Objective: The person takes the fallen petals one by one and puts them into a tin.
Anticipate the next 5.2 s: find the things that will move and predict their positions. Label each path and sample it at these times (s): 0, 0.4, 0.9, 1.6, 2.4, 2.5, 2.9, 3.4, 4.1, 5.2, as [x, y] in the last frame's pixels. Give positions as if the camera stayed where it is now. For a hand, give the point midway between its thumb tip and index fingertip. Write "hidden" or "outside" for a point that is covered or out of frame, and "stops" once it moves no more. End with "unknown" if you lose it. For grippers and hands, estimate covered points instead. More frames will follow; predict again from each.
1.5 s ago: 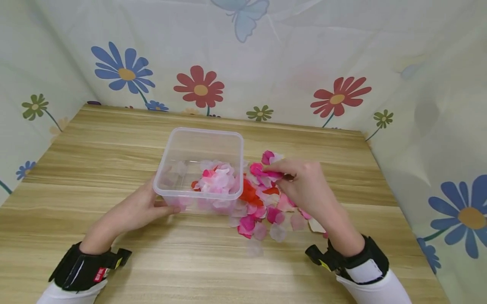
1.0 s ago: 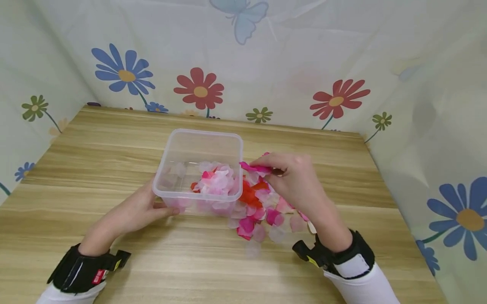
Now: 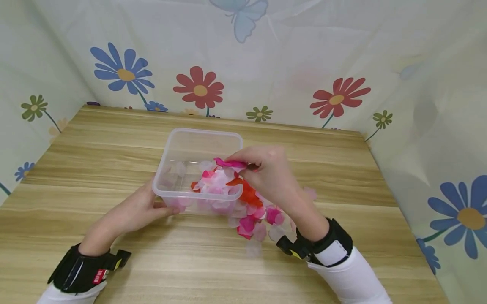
bunch of magenta and pale pink petals: [231, 164] [223, 168] [218, 169] [211, 178] stops
cream petal: [316, 226] [316, 226] [316, 226] [316, 226] [316, 226] [316, 226] [316, 226] [316, 226] [316, 226] [306, 220]
single pink petal: [328, 232] [328, 232] [328, 232] [328, 232] [328, 232] [328, 232] [328, 232] [328, 232] [330, 232] [316, 219]
right hand: [234, 163] [227, 167] [226, 170] [226, 165] [265, 164] [269, 169] [283, 184] [295, 200] [309, 211] [304, 211]

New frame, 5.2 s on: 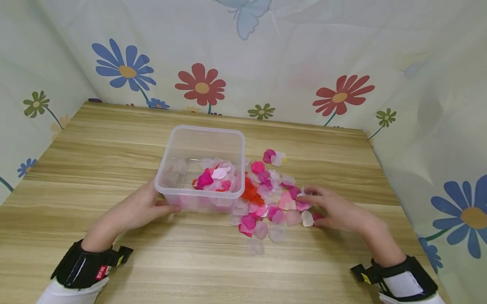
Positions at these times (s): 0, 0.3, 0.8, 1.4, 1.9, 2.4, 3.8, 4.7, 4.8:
small white flower-shaped petal: hidden hidden [312, 205] [309, 198] [308, 188] [298, 173] [225, 158] [204, 174] [203, 174]
single pink petal: [317, 218] [306, 211] [302, 215] [302, 215] [302, 215] [302, 215] hidden hidden hidden
right hand: [305, 210] [306, 209] [309, 208] [310, 209] [309, 201] [298, 187] [228, 177] [220, 179] [221, 177]

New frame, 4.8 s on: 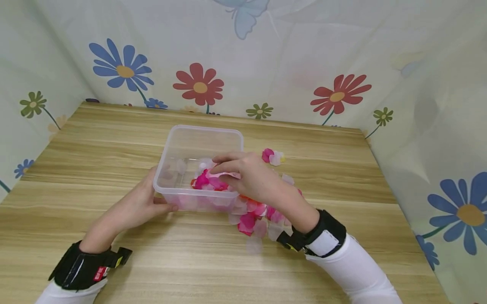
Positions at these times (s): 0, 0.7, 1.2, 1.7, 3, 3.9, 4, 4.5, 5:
bunch of red and pale pink petals: [252, 203] [252, 203] [252, 203] [254, 201] [257, 199] [259, 189] [258, 188] [261, 180] [261, 166]
right hand: [220, 177] [254, 157] [258, 188] [254, 207] [258, 202] [263, 193] [263, 192] [266, 182] [268, 169]

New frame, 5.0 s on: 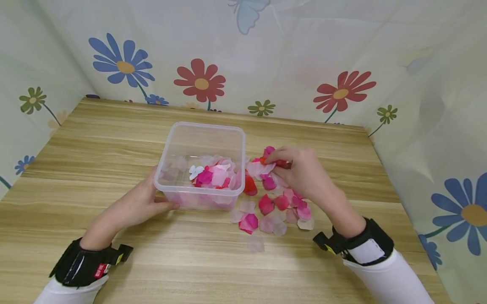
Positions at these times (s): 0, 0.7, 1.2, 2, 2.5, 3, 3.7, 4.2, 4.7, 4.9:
bunch of red and pale pink petals: [263, 165] [255, 152] [235, 152] [215, 156] [213, 161] [219, 164] [216, 167] stops
right hand: [270, 168] [261, 153] [242, 152] [222, 156] [219, 163] [219, 163] [228, 153] [251, 144] [260, 169] [259, 180]

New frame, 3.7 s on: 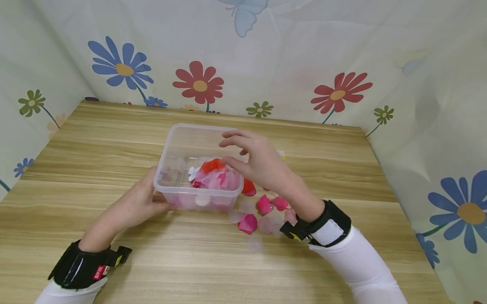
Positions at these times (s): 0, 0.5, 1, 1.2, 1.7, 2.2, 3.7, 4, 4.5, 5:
bunch of hot pink petals: [247, 224] [247, 224] [247, 224] [247, 224] [247, 224] [247, 224] [248, 221] [248, 220] [249, 217] [253, 210]
right hand: [226, 154] [250, 145] [258, 169] [257, 181] [253, 206] [248, 223] [250, 222] [251, 220] [252, 216] [256, 211]

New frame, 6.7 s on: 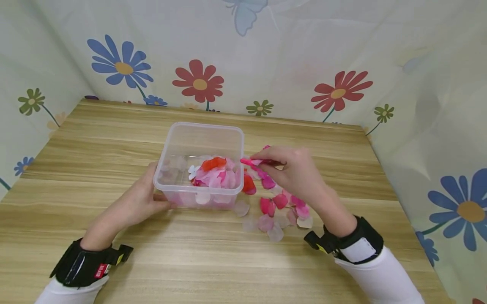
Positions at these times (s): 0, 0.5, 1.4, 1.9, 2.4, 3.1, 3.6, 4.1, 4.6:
bunch of hot pink petals: [253, 164] [233, 162] [215, 165] [217, 168] [218, 175] stops
right hand: [257, 165] [234, 164] [221, 168] [219, 166] [221, 161] [237, 141] [251, 155] [247, 168] [242, 173]

